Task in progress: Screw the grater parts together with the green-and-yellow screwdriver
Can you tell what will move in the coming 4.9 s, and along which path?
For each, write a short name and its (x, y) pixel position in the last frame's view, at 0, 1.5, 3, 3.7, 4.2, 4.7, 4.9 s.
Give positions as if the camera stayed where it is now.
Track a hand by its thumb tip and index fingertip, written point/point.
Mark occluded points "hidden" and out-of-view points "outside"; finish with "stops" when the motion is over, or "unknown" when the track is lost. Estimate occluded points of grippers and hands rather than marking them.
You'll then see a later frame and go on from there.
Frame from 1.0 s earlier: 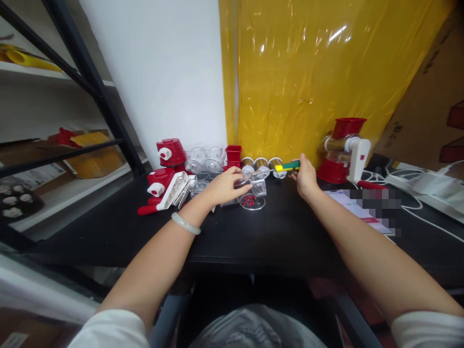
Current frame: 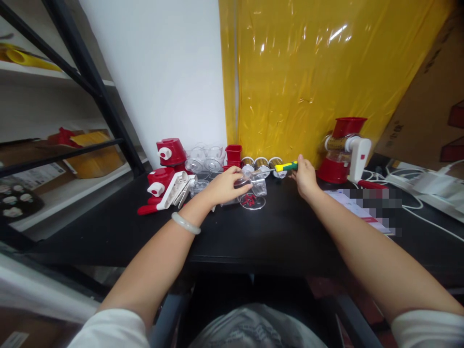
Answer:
green-and-yellow screwdriver: (280, 167) (280, 169) (281, 169) (286, 170) (282, 180) (279, 187) (280, 186)
left hand: (252, 186)/(248, 183) (252, 186)/(248, 182) (251, 186)/(248, 183) (250, 184)/(245, 183) (246, 177)/(241, 178) stops
right hand: (298, 151)/(297, 164) (295, 153)/(298, 165) (301, 154)/(297, 164) (305, 158)/(303, 164) (294, 167)/(294, 172) (286, 171)/(289, 174) (288, 170)/(290, 175)

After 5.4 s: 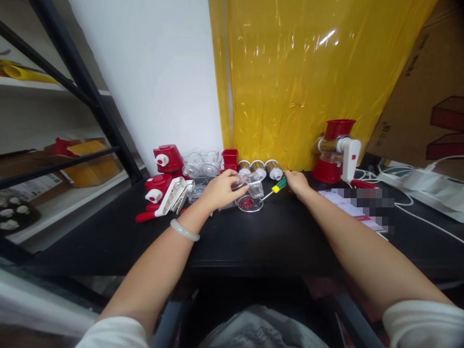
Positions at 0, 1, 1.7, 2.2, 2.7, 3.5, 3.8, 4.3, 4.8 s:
green-and-yellow screwdriver: (276, 189) (276, 189) (279, 180) (283, 175) (280, 176) stops
right hand: (284, 173)/(284, 179) (284, 173)/(283, 179) (292, 167)/(290, 172) (299, 161)/(298, 166) (298, 160)/(295, 167) (297, 156)/(292, 166) (292, 162)/(292, 166) (298, 155)/(293, 167) (290, 164)/(294, 165)

